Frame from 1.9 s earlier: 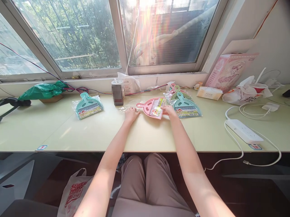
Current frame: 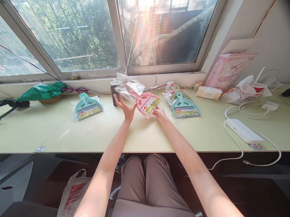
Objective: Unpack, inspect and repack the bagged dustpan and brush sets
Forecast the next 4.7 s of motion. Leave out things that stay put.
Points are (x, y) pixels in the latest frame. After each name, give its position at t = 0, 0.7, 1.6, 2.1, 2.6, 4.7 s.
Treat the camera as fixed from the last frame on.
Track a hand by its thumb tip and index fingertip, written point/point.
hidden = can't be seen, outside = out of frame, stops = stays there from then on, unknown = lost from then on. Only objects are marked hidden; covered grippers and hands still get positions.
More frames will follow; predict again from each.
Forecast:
pink dustpan and brush set: (147, 103) (150, 101) (147, 101) (148, 103) (141, 106) (147, 106)
clear plastic bag: (129, 88) (142, 98) (145, 103) (147, 105) (142, 106) (147, 106)
left hand: (136, 101)/(129, 95) (146, 107)/(149, 105) (146, 106)/(147, 104) (149, 109)/(149, 108) (140, 109)/(139, 105) (142, 109)/(140, 109)
right hand: (151, 108)/(152, 107) (154, 106)/(155, 106) (152, 107)/(152, 107) (153, 107)/(152, 107) (157, 103)/(155, 101) (156, 106)/(155, 103)

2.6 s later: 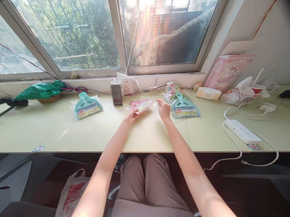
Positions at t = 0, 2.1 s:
pink dustpan and brush set: (141, 106) (147, 106)

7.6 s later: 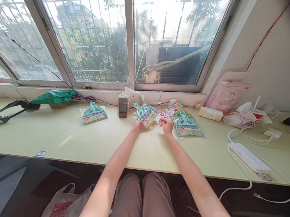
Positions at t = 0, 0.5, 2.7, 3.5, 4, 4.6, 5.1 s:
teal dustpan: (139, 117) (149, 112) (149, 119) (139, 114) (143, 118) (145, 118) (149, 118)
teal hand brush: (139, 118) (149, 113) (150, 120) (141, 116) (144, 119) (146, 120) (150, 120)
yellow printed label card: (141, 126) (152, 119) (160, 124) (157, 137) stops
clear plastic bag: (139, 119) (149, 113) (94, 132) stops
right hand: (160, 120)/(159, 120) (154, 123)/(155, 123) (158, 121)/(159, 119) (154, 130)/(154, 123) (157, 126)/(159, 120) (157, 122)/(156, 124) (160, 118)/(157, 122)

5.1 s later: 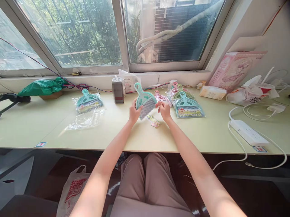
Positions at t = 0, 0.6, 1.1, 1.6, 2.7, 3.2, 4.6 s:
teal dustpan: (145, 102) (150, 106) (129, 94) (136, 115) (136, 117) (136, 117) (133, 110)
teal hand brush: (146, 104) (152, 105) (153, 108) (159, 120) (160, 118) (160, 118) (160, 121)
left hand: (143, 105)/(139, 98) (148, 109)/(149, 101) (119, 97)/(122, 96) (133, 106)/(130, 111) (125, 107)/(127, 108) (125, 108)/(128, 108) (128, 101)/(127, 103)
right hand: (158, 100)/(155, 105) (152, 105)/(153, 106) (152, 104)/(153, 106) (154, 111)/(159, 113) (167, 103)/(169, 99) (163, 102)/(170, 98) (159, 114)/(159, 112)

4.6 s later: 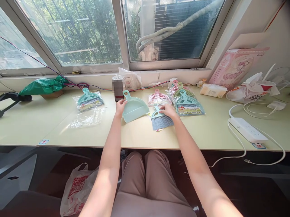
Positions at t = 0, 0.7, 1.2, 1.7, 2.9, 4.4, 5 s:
teal dustpan: (134, 108) (148, 108) (151, 110) (139, 103) (144, 110) stops
teal hand brush: (160, 119) (149, 111) (152, 111) (140, 104) (145, 111) stops
left hand: (129, 99)/(127, 101) (149, 106)/(147, 101) (150, 106)/(150, 103) (132, 100)/(131, 98) (137, 107)/(138, 106) (138, 103)/(140, 103) (133, 102)/(134, 104)
right hand: (159, 112)/(160, 110) (152, 102)/(154, 98) (152, 102)/(153, 101) (158, 99)/(161, 98) (153, 105)/(161, 101) (155, 102)/(153, 96) (161, 130)/(159, 123)

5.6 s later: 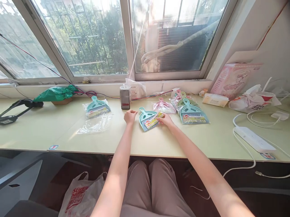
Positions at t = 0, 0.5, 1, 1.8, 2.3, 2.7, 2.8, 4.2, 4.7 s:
teal dustpan: (148, 119) (148, 119) (150, 118) (154, 109) (155, 108) (155, 108) (156, 107) (149, 117) (154, 109)
teal hand brush: (148, 119) (148, 119) (150, 118) (155, 109) (155, 109) (156, 108) (157, 108) (152, 117) (155, 109)
yellow printed label card: (154, 120) (153, 121) (152, 121) (156, 112) (157, 114) (158, 113) (160, 112) (155, 119) (157, 113)
clear plastic bag: (94, 125) (94, 125) (94, 125) (94, 125) (94, 125) (94, 125) (94, 125) (125, 106) (143, 92)
right hand: (154, 117)/(158, 116) (155, 120)/(158, 116) (156, 120)/(159, 113) (157, 114)/(160, 111) (158, 112)/(159, 111) (157, 113)/(160, 112) (158, 113)/(160, 111) (154, 120)/(153, 117) (155, 114)/(156, 112)

